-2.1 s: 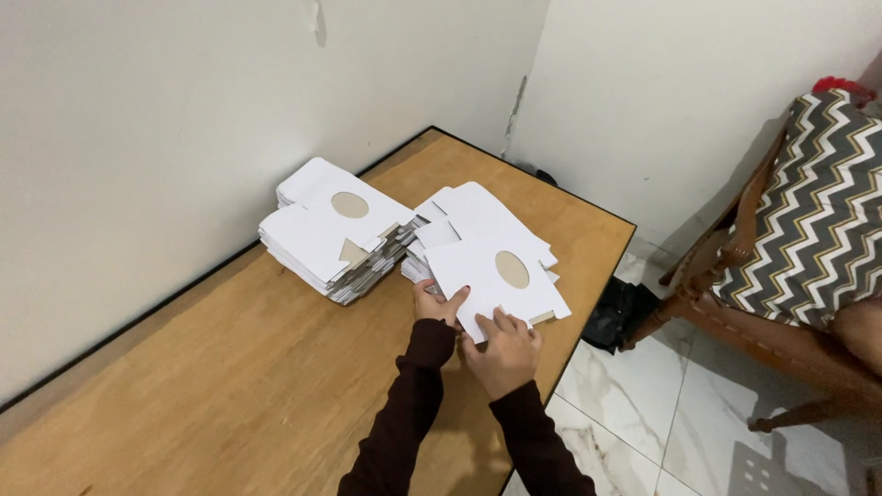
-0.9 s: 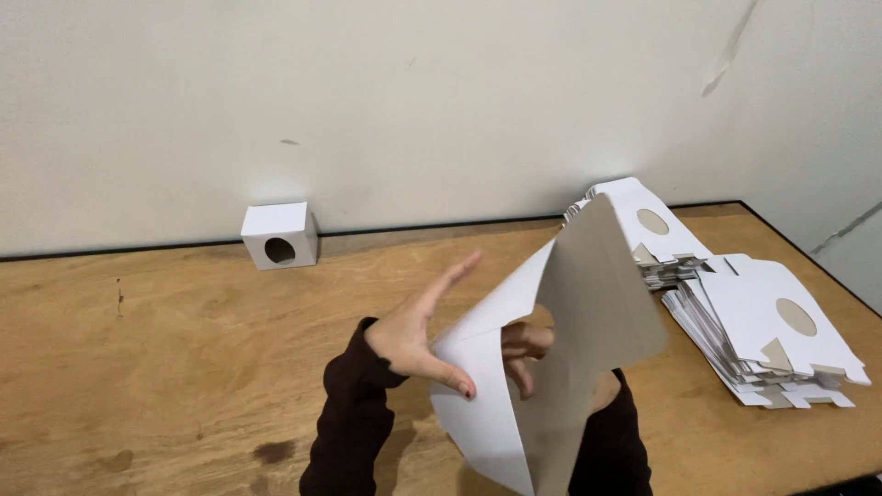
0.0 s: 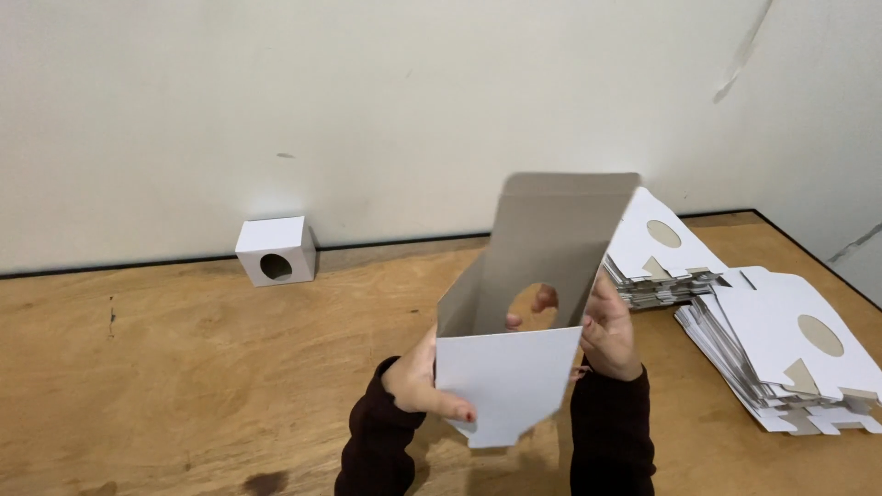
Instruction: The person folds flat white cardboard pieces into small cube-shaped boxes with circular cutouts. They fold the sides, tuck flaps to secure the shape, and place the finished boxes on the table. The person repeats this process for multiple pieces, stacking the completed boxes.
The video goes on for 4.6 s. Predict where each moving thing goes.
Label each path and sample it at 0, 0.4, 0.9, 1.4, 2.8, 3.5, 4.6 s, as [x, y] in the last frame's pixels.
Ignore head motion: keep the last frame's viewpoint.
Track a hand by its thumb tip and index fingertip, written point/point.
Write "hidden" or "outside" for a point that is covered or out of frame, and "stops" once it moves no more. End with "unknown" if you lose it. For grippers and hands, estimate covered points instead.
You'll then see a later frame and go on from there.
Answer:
white cardboard box with round cutout: [524, 317] [506, 312] [480, 298] [492, 316] [506, 325] [488, 331] [471, 326]
left hand: [472, 406]/[495, 299] [500, 360]/[472, 280] [486, 334]/[456, 273] [485, 353]/[483, 283] [472, 383]/[439, 278] [467, 381]/[468, 292] [464, 387]/[436, 279]
right hand: [586, 319]/[577, 286] [539, 318]/[543, 275] [497, 319]/[505, 305] [495, 286]/[494, 302] [567, 315]/[539, 291] [521, 296]/[534, 322] [520, 318]/[540, 348]

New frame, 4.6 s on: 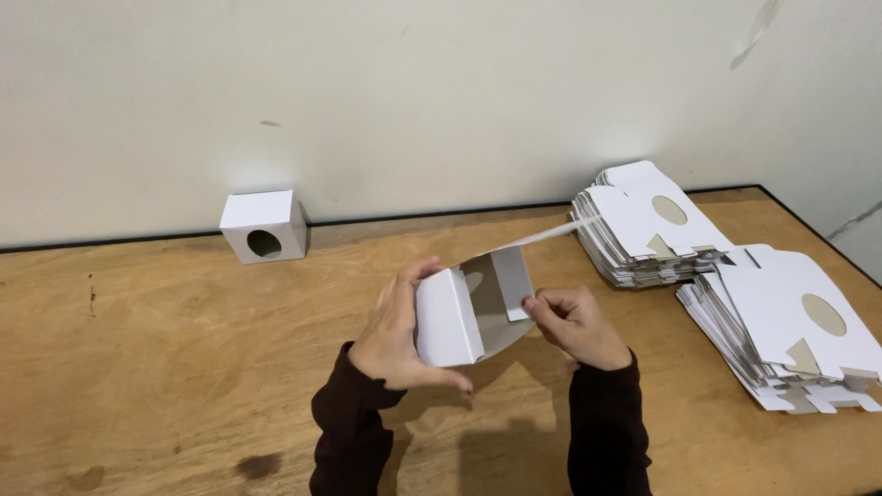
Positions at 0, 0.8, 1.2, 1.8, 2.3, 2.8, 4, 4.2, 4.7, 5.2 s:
white cardboard box with round cutout: [473, 309] [504, 378] [491, 380] [491, 388] [509, 382] [516, 371] [537, 411] [534, 419] [515, 424] [515, 414]
left hand: [466, 374]/[437, 259] [458, 320]/[464, 310] [440, 299]/[432, 264] [479, 325]/[481, 302] [496, 331]/[489, 331] [480, 340]/[471, 321] [515, 338]/[512, 314] [504, 325]/[515, 326] [509, 344]/[510, 345] [483, 326]/[488, 324]
right hand: [524, 301]/[545, 332] [536, 320]/[545, 283] [510, 344]/[519, 284] [521, 336]/[530, 358] [511, 331]/[503, 331] [539, 326]/[522, 312] [575, 340]/[572, 298] [565, 342]/[552, 321] [533, 389]/[526, 348] [544, 322]/[549, 320]

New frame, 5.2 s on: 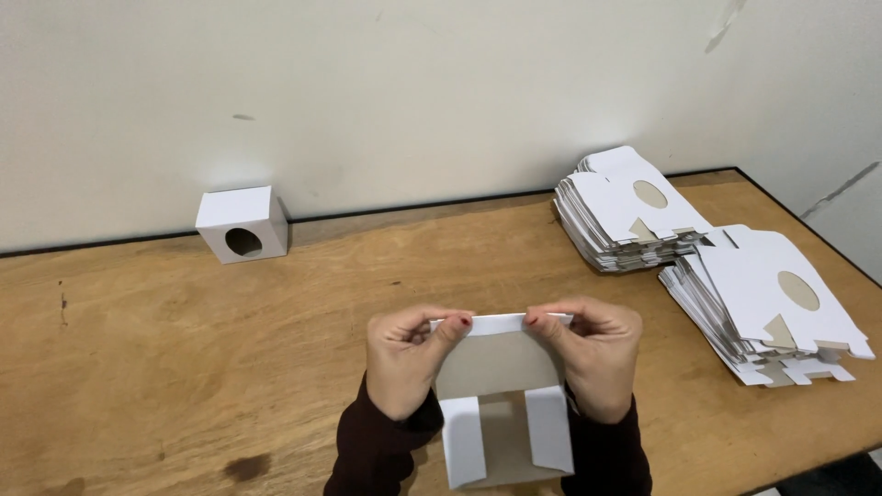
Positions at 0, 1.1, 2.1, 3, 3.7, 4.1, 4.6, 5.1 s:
white cardboard box with round cutout: [503, 406] [478, 287] [489, 293] [541, 274] [527, 275] [538, 265] [511, 255] [509, 241]
left hand: [468, 320]/[473, 317] [526, 357]/[420, 250] [537, 363]/[513, 282] [519, 342]/[506, 268] [497, 317]/[500, 277] [523, 331]/[519, 284] [476, 305]/[450, 256] [476, 298]/[467, 267]
right hand: [529, 313]/[535, 310] [524, 373]/[510, 327] [523, 337]/[573, 227] [543, 318]/[587, 257] [539, 306]/[582, 250] [543, 282]/[602, 245] [546, 287]/[564, 264] [555, 278]/[568, 259]

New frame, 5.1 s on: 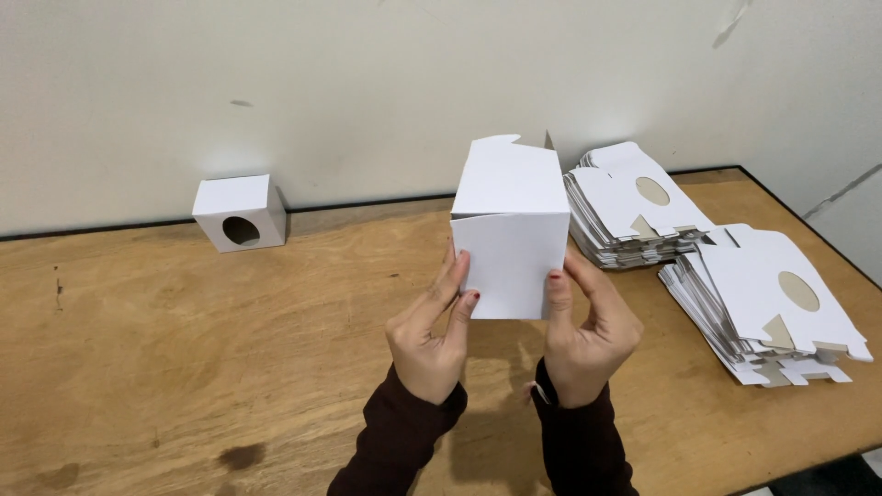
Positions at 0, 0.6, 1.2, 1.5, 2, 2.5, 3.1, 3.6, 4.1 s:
white cardboard box with round cutout: [509, 234] [526, 265] [504, 224] [459, 252] [523, 313] [510, 286] [494, 377] stops
left hand: [474, 291]/[465, 260] [479, 306]/[498, 275] [435, 282]/[407, 228] [375, 286]/[402, 270] [450, 406]/[435, 236] [494, 362]/[457, 239] [476, 364]/[462, 335] [472, 368]/[438, 354] [455, 350]/[445, 378]
right hand: [554, 272]/[568, 254] [596, 255]/[584, 295] [506, 286]/[533, 316] [472, 363]/[520, 354] [568, 359]/[602, 242] [571, 260]/[532, 233] [510, 381]/[541, 344] [520, 407]/[523, 387] [521, 366]/[553, 372]

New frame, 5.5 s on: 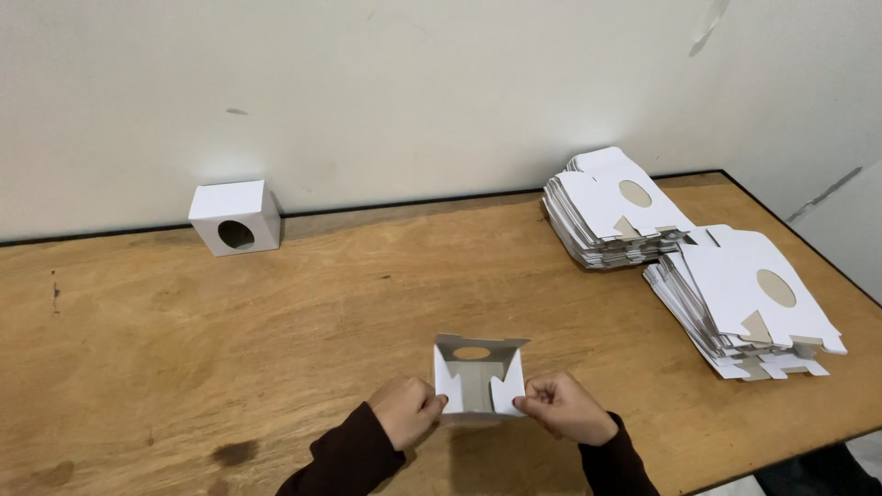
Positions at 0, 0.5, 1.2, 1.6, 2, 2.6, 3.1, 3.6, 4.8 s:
white cardboard box with round cutout: [480, 380] [478, 373] [474, 378] [473, 380] [465, 448] [480, 391] [510, 385] [504, 381] [489, 379]
left hand: [443, 393]/[419, 419] [446, 393]/[432, 388] [472, 406]/[471, 406] [458, 413]/[449, 413] [459, 422]/[453, 415] [463, 432]/[453, 352] [492, 411]/[504, 383] [496, 415]/[493, 388] [441, 357]/[454, 347]
right hand: [514, 396]/[544, 411] [532, 400]/[531, 376] [494, 406]/[502, 404] [511, 401]/[511, 398] [516, 372]/[527, 306] [490, 434]/[506, 408] [543, 405]/[551, 384] [515, 408]/[527, 385] [496, 426]/[485, 398]

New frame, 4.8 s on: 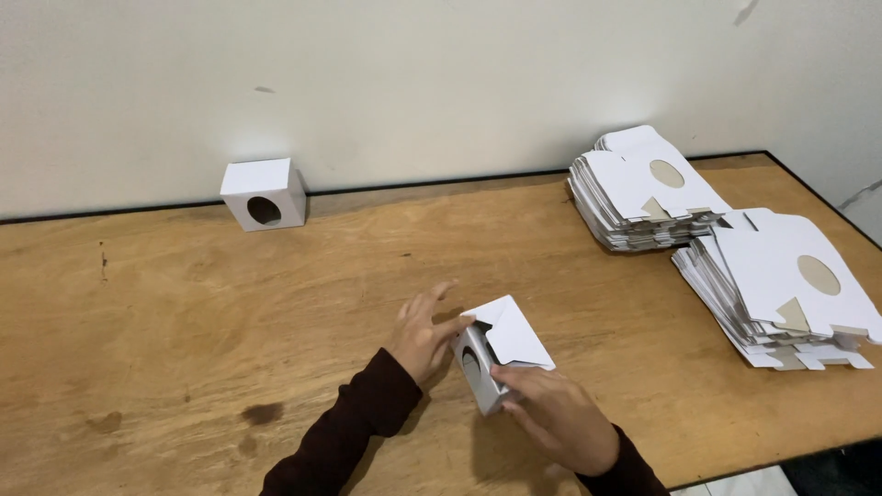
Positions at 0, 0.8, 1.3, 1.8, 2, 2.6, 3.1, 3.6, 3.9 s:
white cardboard box with round cutout: [502, 353] [520, 349] [519, 346] [365, 302] [278, 275] [247, 220] [284, 217] hidden hidden
left hand: [455, 333]/[468, 324] [503, 356]/[495, 358] [501, 363]/[500, 334] [367, 332]/[340, 300] [264, 287]/[234, 263] [235, 248]/[215, 224] [507, 246]/[507, 219] [688, 302]/[671, 296] [674, 323]/[680, 301]
right hand: [508, 400]/[497, 372] [525, 353]/[558, 306] [536, 358]/[565, 308] [407, 321]/[426, 278] [326, 307]/[338, 258] [293, 254]/[297, 214] [549, 262]/[557, 239] [693, 330]/[727, 309] [668, 358]/[717, 329]

